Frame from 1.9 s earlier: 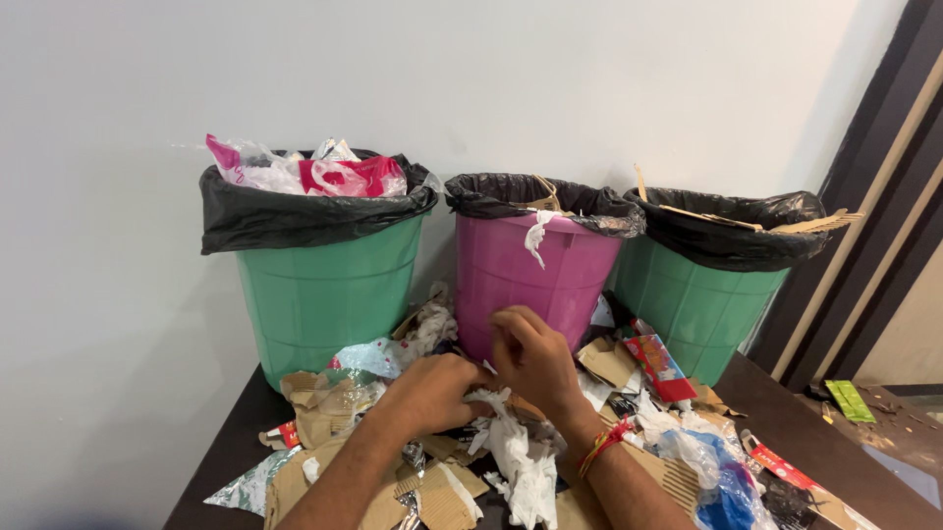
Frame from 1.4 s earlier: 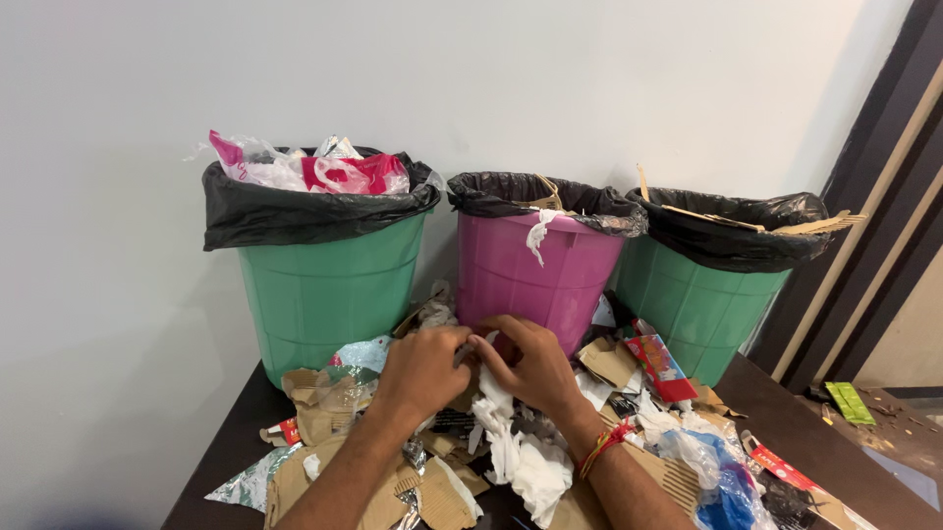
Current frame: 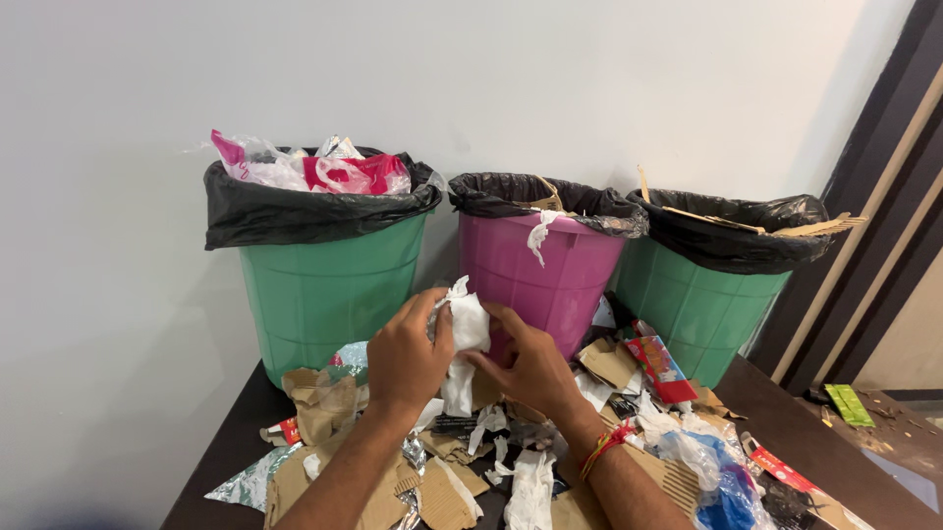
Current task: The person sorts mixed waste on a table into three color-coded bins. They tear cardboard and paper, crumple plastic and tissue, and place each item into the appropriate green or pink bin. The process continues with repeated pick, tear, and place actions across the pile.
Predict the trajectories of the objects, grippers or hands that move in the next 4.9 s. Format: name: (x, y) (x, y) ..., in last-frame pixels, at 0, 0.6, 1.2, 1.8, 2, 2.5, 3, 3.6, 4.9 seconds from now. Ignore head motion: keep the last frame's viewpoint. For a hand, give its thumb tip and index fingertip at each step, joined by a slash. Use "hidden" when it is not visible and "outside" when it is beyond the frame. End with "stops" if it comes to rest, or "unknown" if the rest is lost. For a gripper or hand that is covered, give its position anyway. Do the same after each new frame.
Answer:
white tissue paper: (464, 336) (481, 319) (488, 314) (487, 323) (488, 323) (490, 324) (483, 332) (496, 333) (489, 337)
left hand: (445, 307)/(443, 294) (435, 302)/(442, 287) (457, 326)/(459, 320) (469, 325)/(462, 319) (484, 328)/(464, 341) (477, 325)/(466, 316) (475, 319)/(470, 291) (490, 356)/(486, 339) (482, 345)/(483, 335)
right hand: (469, 359)/(484, 307) (513, 317)/(516, 308) (505, 319)/(514, 309) (503, 316)/(512, 307) (506, 316)/(515, 308) (508, 317)/(513, 308) (498, 329)/(499, 310) (500, 319)/(510, 309) (490, 336)/(496, 320)

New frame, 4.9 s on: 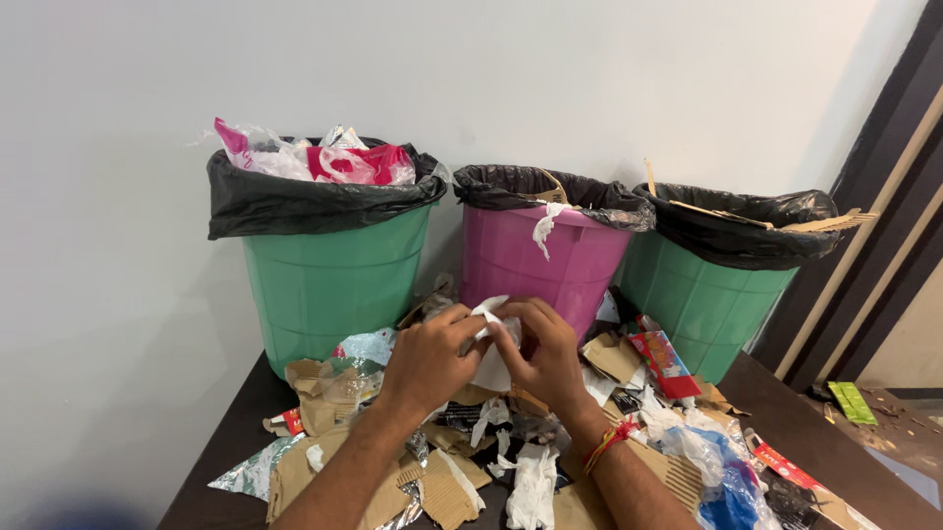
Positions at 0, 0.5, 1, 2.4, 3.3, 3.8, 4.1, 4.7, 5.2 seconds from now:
white tissue paper: (494, 331) (493, 333) (493, 334) (518, 237) (551, 189) stops
left hand: (486, 339)/(487, 330) (492, 337)/(484, 313) (488, 332)/(485, 290) (459, 313)/(458, 298) stops
right hand: (494, 330)/(501, 315) (495, 320)/(500, 306) (496, 317)/(501, 304) (519, 265)/(512, 250) (538, 195)/(551, 211) (553, 230)/(565, 211) (508, 289)/(508, 283) (456, 466)/(440, 381) (473, 468)/(440, 386)

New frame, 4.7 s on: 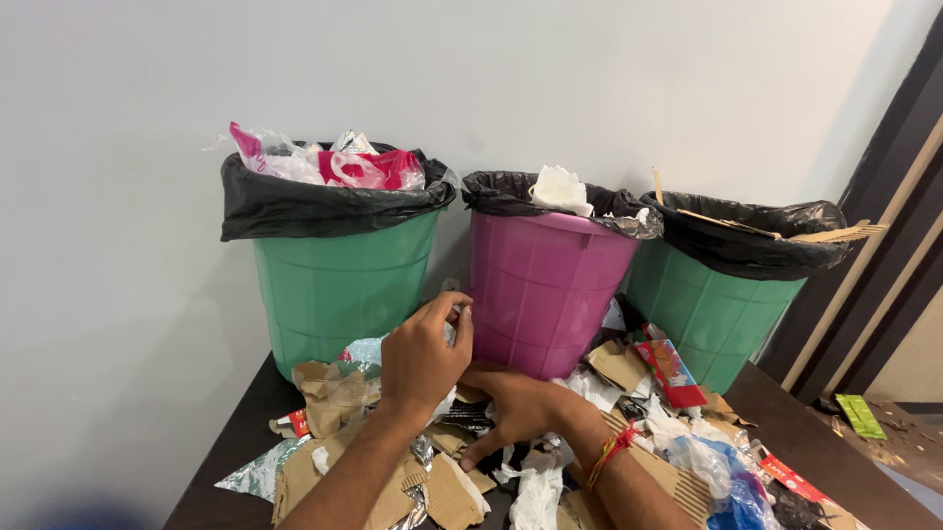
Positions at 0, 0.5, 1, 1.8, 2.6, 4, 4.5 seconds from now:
torn brown paper sheet: hidden hidden hidden (475, 342) (507, 310) (451, 342) (443, 330)
left hand: (465, 311)/(465, 304) (466, 311)/(466, 304) (459, 308)/(459, 300) (442, 292)/(435, 319) (463, 298)/(445, 295) (432, 303)/(430, 318) (406, 278)/(432, 304)
right hand: (464, 469)/(448, 384) (480, 471)/(448, 389) (481, 415)/(458, 358) (485, 362)/(478, 318) (504, 336)/(511, 297) (523, 334)/(515, 310) (514, 330)/(516, 302)

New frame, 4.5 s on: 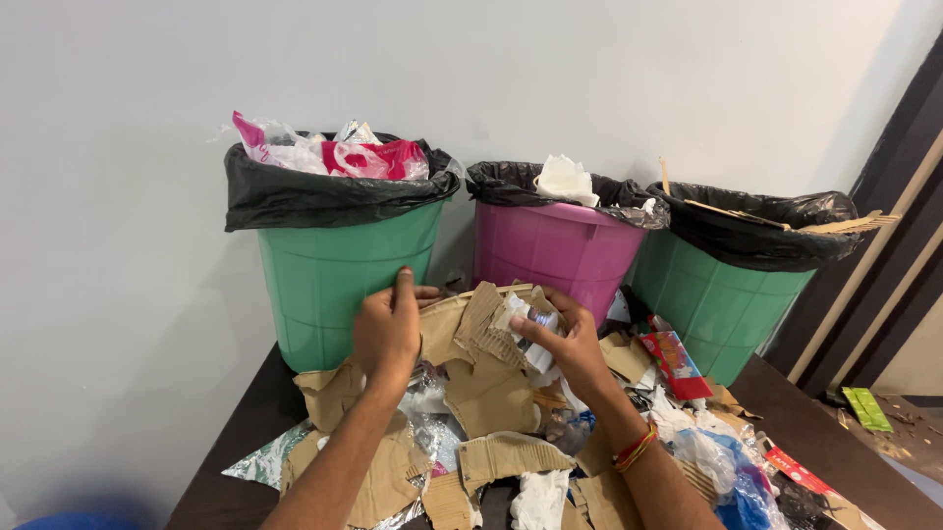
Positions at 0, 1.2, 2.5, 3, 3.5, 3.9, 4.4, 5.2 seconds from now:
torn brown paper sheet: (445, 322) (488, 297) (491, 249) (496, 245) (528, 219) (545, 187) (591, 126) (579, 190)
left hand: (407, 269)/(434, 296) (439, 271)/(440, 267) (465, 285)/(457, 282) (464, 284)/(461, 276) (485, 303)/(479, 269) (498, 314)/(496, 281) (505, 323)/(500, 309) (533, 401)/(506, 384)
right hand: (516, 323)/(519, 295) (530, 307)/(529, 286) (529, 315)/(528, 294) (501, 335)/(506, 298) (527, 301)/(537, 275) (539, 275)/(549, 249) (582, 194)/(595, 177) (553, 236)/(555, 231)

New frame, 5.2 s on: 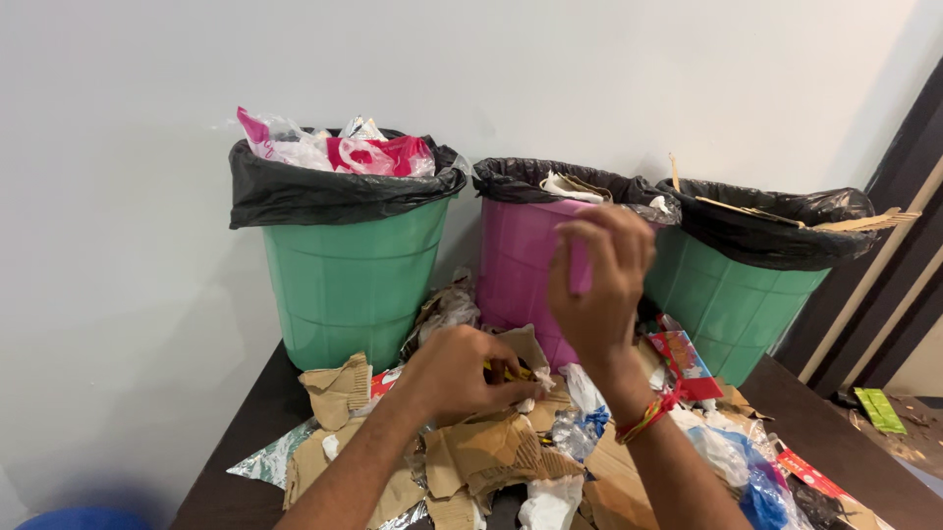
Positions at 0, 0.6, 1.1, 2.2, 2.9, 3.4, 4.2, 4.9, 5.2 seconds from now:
cardboard scrap printed 'mosquito racquet': (504, 400) (485, 394) (480, 373) (480, 430) (491, 476) stops
left hand: (538, 399)/(510, 382) (497, 361)/(489, 357) (476, 313)/(475, 316) (473, 312)/(463, 323) (472, 309)/(464, 319) (473, 311)/(464, 320) (473, 311)/(465, 320) (495, 320)/(480, 324) (490, 315)/(475, 320)
right hand: (558, 233)/(561, 229) (501, 323)/(505, 318) (479, 349)/(486, 315) (451, 436)/(448, 371) (451, 393)/(452, 369) (446, 399)/(458, 390) (434, 412)/(443, 387) (420, 455)/(452, 441) (428, 419)/(452, 416)

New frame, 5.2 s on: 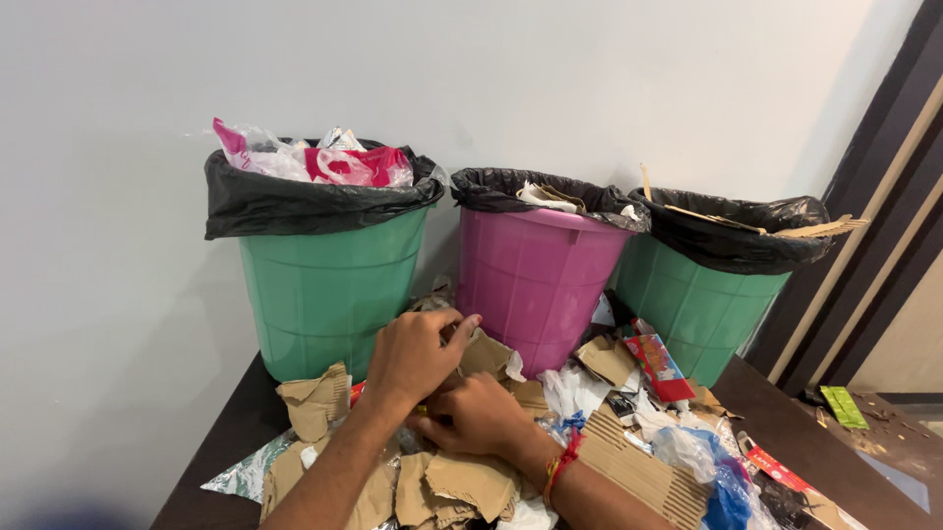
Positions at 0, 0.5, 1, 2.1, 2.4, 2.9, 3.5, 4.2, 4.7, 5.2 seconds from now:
cardboard scrap printed 'mosquito racquet': (471, 484) (471, 484) (472, 492) (503, 414) (510, 400) (525, 381) (501, 302) (481, 289) (504, 262) (665, 180)
left hand: (475, 321)/(461, 326) (475, 317)/(458, 332) (475, 317)/(460, 330) (486, 338)/(484, 272) (486, 373)/(519, 312) (500, 350)/(497, 323) (463, 297)/(444, 293) (429, 283)/(430, 291) (437, 284)/(427, 265) (440, 285)/(429, 269)
right hand: (414, 427)/(439, 423) (408, 471)/(453, 440) (405, 463)/(452, 451) (503, 318)/(484, 370) (515, 311)/(492, 352) (506, 335)/(485, 322) (525, 329)/(490, 359) (514, 306)/(504, 330) (540, 286)/(533, 278) (688, 210)/(672, 213)

